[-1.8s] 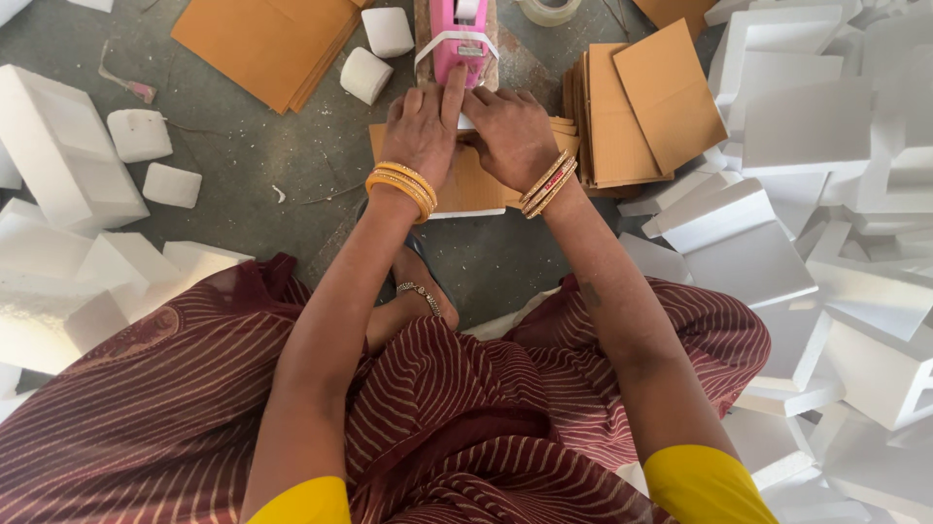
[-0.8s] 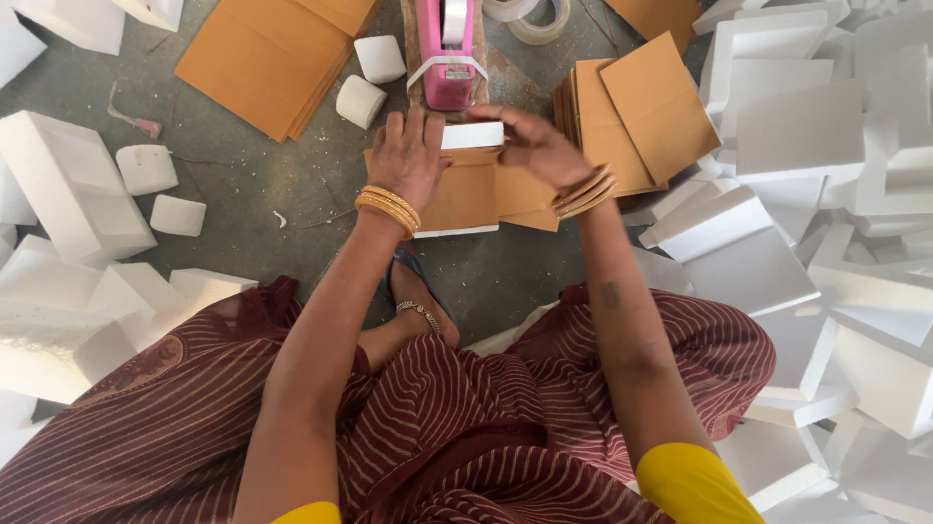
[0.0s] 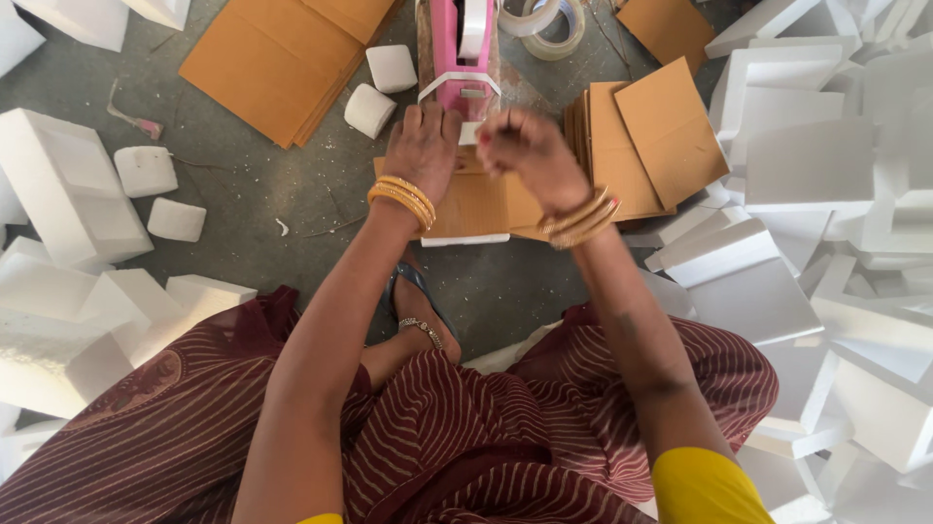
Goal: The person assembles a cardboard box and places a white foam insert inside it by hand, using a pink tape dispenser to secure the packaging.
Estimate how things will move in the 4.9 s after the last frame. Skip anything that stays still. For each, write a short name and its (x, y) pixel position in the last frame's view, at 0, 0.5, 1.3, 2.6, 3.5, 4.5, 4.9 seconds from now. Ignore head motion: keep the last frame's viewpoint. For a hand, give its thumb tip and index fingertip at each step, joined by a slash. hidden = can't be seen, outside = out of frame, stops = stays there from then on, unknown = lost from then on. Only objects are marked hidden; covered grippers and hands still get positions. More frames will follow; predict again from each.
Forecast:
white foam corner piece lined with cardboard: (464, 186) (464, 184) (469, 181) (467, 183) (466, 198) (468, 210) (467, 208)
left hand: (453, 155)/(450, 125) (451, 160)/(450, 124) (474, 173)/(446, 126) (477, 168)/(455, 127) (475, 178)/(460, 134) (479, 192)/(465, 162) (477, 191)/(463, 155)
right hand: (490, 141)/(484, 137) (473, 165)/(474, 169) (473, 165)/(500, 135) (463, 102)/(466, 66) (475, 118)/(473, 78) (478, 142)/(475, 107) (503, 120)/(483, 108)

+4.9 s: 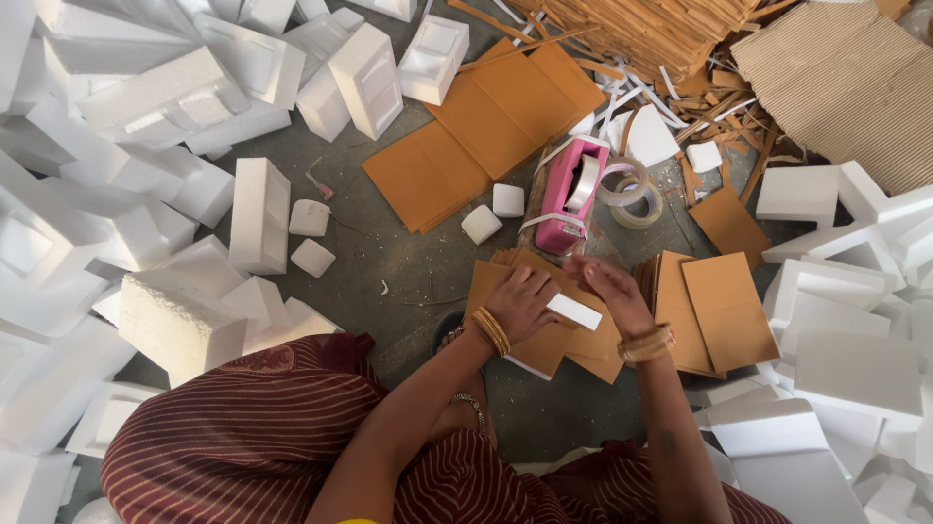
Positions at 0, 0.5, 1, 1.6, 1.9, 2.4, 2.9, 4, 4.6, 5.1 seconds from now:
white foam corner piece lined with cardboard: (547, 333) (548, 330) (545, 331) (546, 327) (546, 329) (545, 328) (541, 303) (557, 314) (568, 306) (571, 299)
left hand: (558, 322)/(554, 291) (560, 321)/(556, 286) (558, 317)/(550, 277) (558, 315)/(551, 277) (558, 315)/(552, 277) (559, 317)/(550, 280) (535, 286)/(497, 262) (540, 309)/(546, 270) (543, 303)/(552, 269) (549, 287)/(548, 257)
right hand: (590, 275)/(575, 264) (603, 286)/(570, 286) (621, 287)/(575, 275) (606, 278)/(563, 277) (632, 273)/(575, 265) (596, 271)/(561, 279) (570, 317)/(569, 298) (574, 329)/(580, 286) (583, 241)/(578, 248) (573, 317)/(573, 317)

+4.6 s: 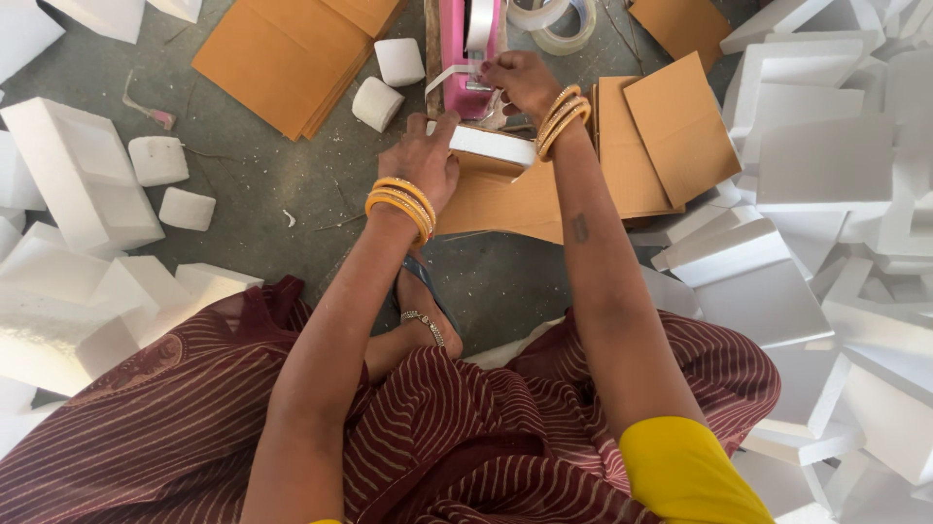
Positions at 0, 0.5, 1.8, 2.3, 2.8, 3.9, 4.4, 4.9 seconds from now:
white foam corner piece lined with cardboard: (478, 157) (483, 146) (479, 163) (479, 161) (480, 159) (480, 161) (482, 183) (482, 196)
left hand: (449, 161)/(449, 114) (454, 138)/(444, 96) (449, 181)/(453, 133) (450, 184)/(455, 129) (450, 183)/(455, 128) (446, 183)/(452, 125) (452, 195)/(459, 152) (451, 203)/(462, 166)
right hand: (485, 62)/(483, 73) (487, 169)/(488, 169) (527, 126)/(526, 95) (473, 106)/(481, 66) (474, 106)/(486, 67) (469, 108)/(468, 71) (476, 132)/(482, 87) (483, 147)/(490, 94)

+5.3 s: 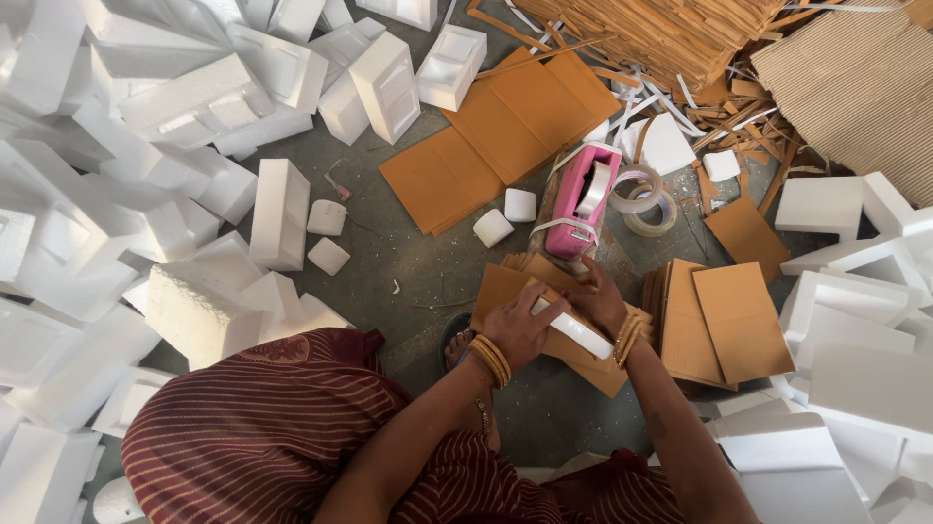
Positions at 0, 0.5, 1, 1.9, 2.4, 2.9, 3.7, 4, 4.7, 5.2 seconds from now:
white foam corner piece lined with cardboard: (571, 327) (572, 331) (557, 332) (553, 319) (568, 305) (563, 314) (567, 312) (613, 346) (650, 389) hidden
long brown cardboard sheet: (561, 351) (561, 351) (561, 351) (561, 351) (561, 351) (561, 351) (561, 351) (534, 309) (564, 317) (559, 320)
left hand: (545, 327)/(565, 304) (540, 334)/(562, 309) (527, 342)/(546, 318) (532, 314)/(536, 286) (542, 301)/(534, 282) (537, 302)/(531, 271) (553, 332)/(525, 291) (535, 362)/(530, 338) (503, 345)/(501, 340) (506, 349)/(497, 343)
right hand: (567, 297)/(585, 258) (570, 303)/(584, 265) (577, 316)/(581, 290) (614, 303)/(617, 286) (616, 329)/(603, 314) (604, 347)/(607, 317) (595, 355)/(633, 310) (647, 359)/(668, 332) (672, 367)/(680, 335) outside

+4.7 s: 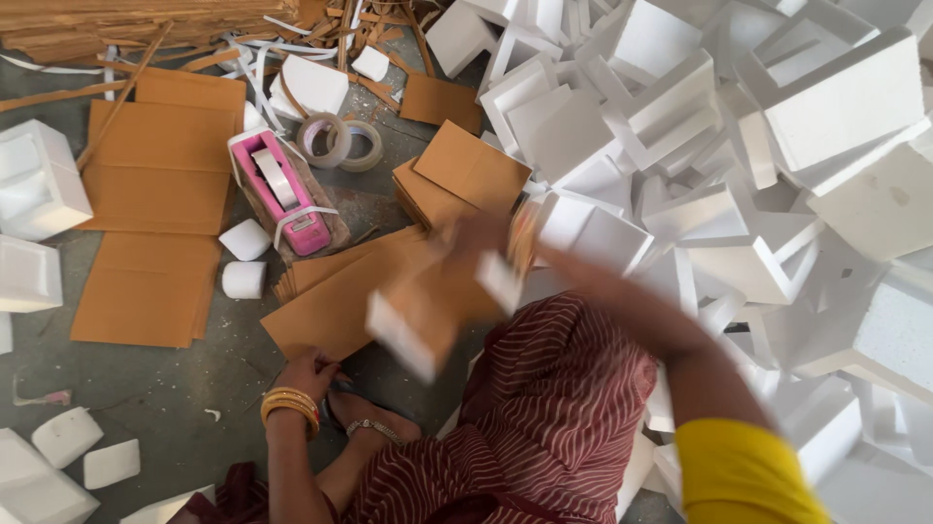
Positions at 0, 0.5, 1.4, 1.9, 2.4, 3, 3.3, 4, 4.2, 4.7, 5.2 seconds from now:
white L-shaped foam piece: (590, 237) (590, 237) (588, 229) (402, 308) (404, 309) (396, 310) (389, 308) (381, 305) (366, 307) (369, 321) (368, 320)
long brown cardboard sheet: (347, 303) (346, 307) (329, 311) (290, 350) (281, 353) (287, 352) (283, 354) (253, 343) (242, 327) (294, 299) (297, 296)
left hand: (331, 367)/(328, 363) (338, 366)/(328, 368) (331, 354)/(323, 354) (298, 356)/(256, 342) (307, 355)/(258, 341) (315, 355)/(275, 353) (314, 355)/(276, 353) (342, 315)/(318, 315) (372, 304)/(307, 285) (346, 331)/(306, 304) (348, 337)/(313, 316)
right hand: (437, 276)/(425, 241) (577, 57)/(612, 3) (606, 215)/(586, 172) (409, 271)/(368, 248) (413, 299)/(432, 247) (406, 350)/(397, 269) (395, 369)/(377, 281) (381, 341)/(363, 284) (379, 338)/(355, 277) (383, 313)/(369, 254) (383, 315)/(379, 264)

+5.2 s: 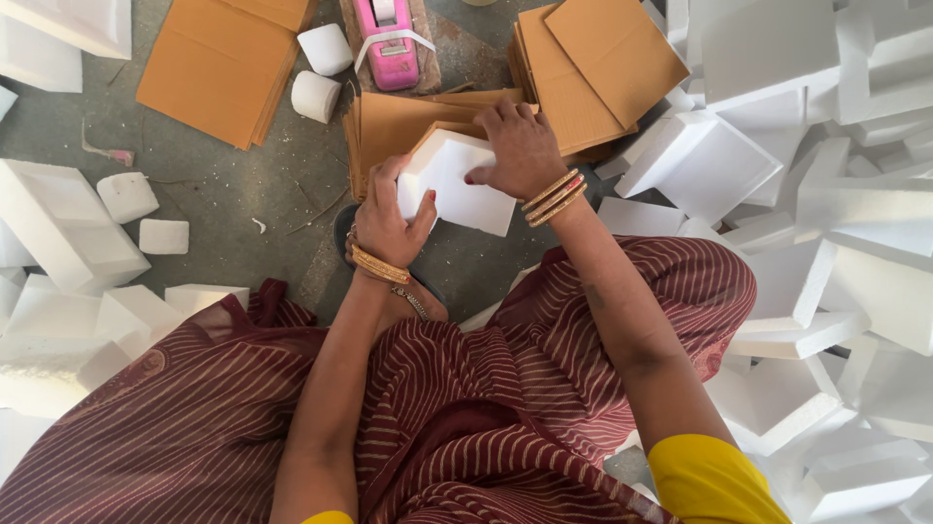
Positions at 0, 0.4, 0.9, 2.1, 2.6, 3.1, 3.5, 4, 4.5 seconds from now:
white L-shaped foam piece: (449, 180) (429, 136) (425, 138) (444, 138) (445, 144) (432, 143) (443, 141) (443, 136) (442, 131)
long brown cardboard sheet: (434, 128) (405, 126) (407, 122) hidden hidden hidden hidden hidden hidden
short creased brown cardboard sheet: (615, 54) (615, 54) (615, 54) (615, 54) (615, 54) (615, 54) (615, 54) (611, 27) (512, 50)
left hand: (431, 193)/(402, 156) (416, 175)/(384, 151) (421, 179)/(392, 164) (440, 111)/(423, 73) (428, 108)/(427, 51) (423, 120)/(388, 61) (422, 116)/(407, 84) (424, 115)/(409, 87) (422, 106)/(415, 75)
right hand: (468, 181)/(482, 119) (451, 146)/(462, 99) (450, 148)/(469, 119) (455, 151)/(485, 103) (450, 116)/(445, 60) (434, 120)/(444, 53) (437, 108)/(451, 58) (582, 79)/outside (482, 117)/(553, 9)

